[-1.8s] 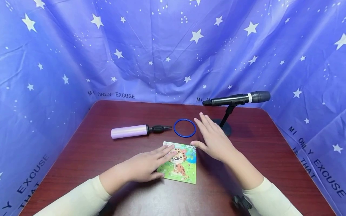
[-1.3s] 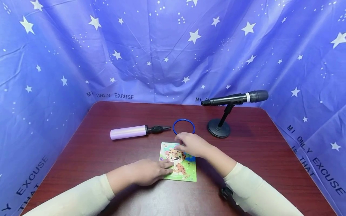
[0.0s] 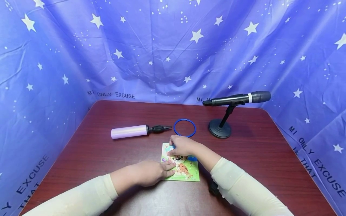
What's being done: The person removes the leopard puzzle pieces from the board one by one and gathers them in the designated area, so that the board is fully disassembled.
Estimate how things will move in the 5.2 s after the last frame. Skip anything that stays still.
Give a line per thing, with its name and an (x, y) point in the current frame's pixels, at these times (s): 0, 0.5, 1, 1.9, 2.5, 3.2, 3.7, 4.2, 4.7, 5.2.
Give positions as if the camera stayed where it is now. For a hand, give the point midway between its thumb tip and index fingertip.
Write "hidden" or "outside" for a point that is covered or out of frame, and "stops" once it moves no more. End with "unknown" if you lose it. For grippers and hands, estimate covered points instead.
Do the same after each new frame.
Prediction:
leopard puzzle piece, light blue corner: (170, 149) (170, 149) (171, 147) (203, 151) (203, 151) hidden hidden hidden (203, 151) (203, 151)
leopard puzzle piece, spotted forehead: (179, 150) (179, 150) (179, 150) (179, 150) (179, 150) (179, 150) (179, 150) (179, 149) (183, 148) (197, 144)
right hand: (171, 151) (172, 150) (174, 145) (204, 147) (204, 146) (177, 152) (178, 155) (178, 147) (184, 145) (199, 140)

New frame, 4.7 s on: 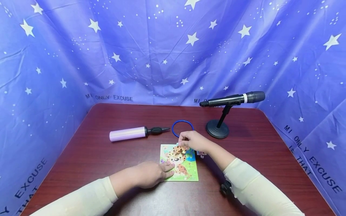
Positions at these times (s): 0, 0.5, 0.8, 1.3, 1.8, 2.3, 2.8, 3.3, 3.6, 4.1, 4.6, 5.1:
leopard puzzle piece, spotted forehead: (181, 149) (195, 144) (204, 146) (214, 150) stops
leopard puzzle piece, blue-green corner: (190, 152) (190, 152) (190, 152) (190, 152) (190, 152) (190, 152) (190, 152) (190, 152) (187, 151) (187, 150) (190, 149) (207, 147)
right hand: (182, 145) (197, 141) (206, 143) (215, 147) (214, 148) (214, 148) (204, 144) (184, 156) (186, 155) (187, 152) (190, 146) (206, 142)

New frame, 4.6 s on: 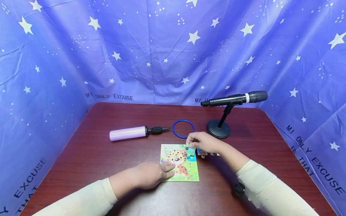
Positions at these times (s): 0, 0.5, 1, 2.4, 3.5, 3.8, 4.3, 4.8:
leopard puzzle piece, blue-green corner: (191, 149) (208, 147) (226, 153) stops
leopard puzzle piece, blue-green edge: (190, 161) (190, 161) (190, 161) (190, 161) (190, 161) (190, 160) (191, 159) (208, 157)
right hand: (191, 146) (207, 143) (225, 147) (209, 144) (189, 164) (189, 163) (193, 156) (213, 153)

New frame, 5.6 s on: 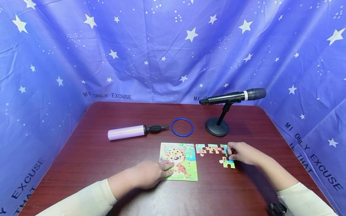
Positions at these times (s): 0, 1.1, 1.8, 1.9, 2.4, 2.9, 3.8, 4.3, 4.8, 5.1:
leopard puzzle piece, face: (178, 160) (178, 160) (178, 160) (178, 160) (179, 160) (179, 159) (183, 156) (203, 154) (213, 161) (215, 161)
right hand: (232, 157) (230, 152) (185, 160) (183, 162) (183, 164) (182, 163) (191, 155) (211, 150) (219, 156) (221, 158)

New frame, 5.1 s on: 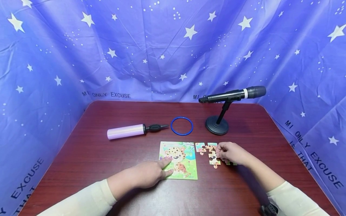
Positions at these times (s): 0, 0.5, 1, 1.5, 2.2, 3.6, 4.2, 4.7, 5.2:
leopard puzzle piece, purple-marked edge: (163, 157) (163, 157) (163, 157) (163, 157) (163, 157) (168, 158) (172, 154) (191, 149) (202, 157)
right hand: (220, 156) (221, 157) (220, 157) (220, 156) (188, 160) (177, 164) (181, 156) (202, 150) (211, 158)

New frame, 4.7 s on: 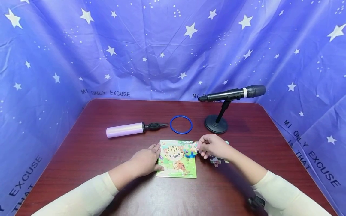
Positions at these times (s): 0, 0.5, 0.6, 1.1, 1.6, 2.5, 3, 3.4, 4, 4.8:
leopard puzzle piece, purple-marked edge: (191, 148) (202, 155) (201, 158) (201, 159) (200, 159) hidden hidden hidden hidden (201, 159)
leopard puzzle piece, green corner: (189, 169) (189, 169) (189, 169) (189, 169) (189, 169) (189, 169) (188, 168) (187, 167) (190, 166) (219, 169)
right hand: (201, 149) (211, 157) (211, 158) (212, 160) (211, 159) (189, 167) (188, 167) (189, 166) (195, 160) (222, 163)

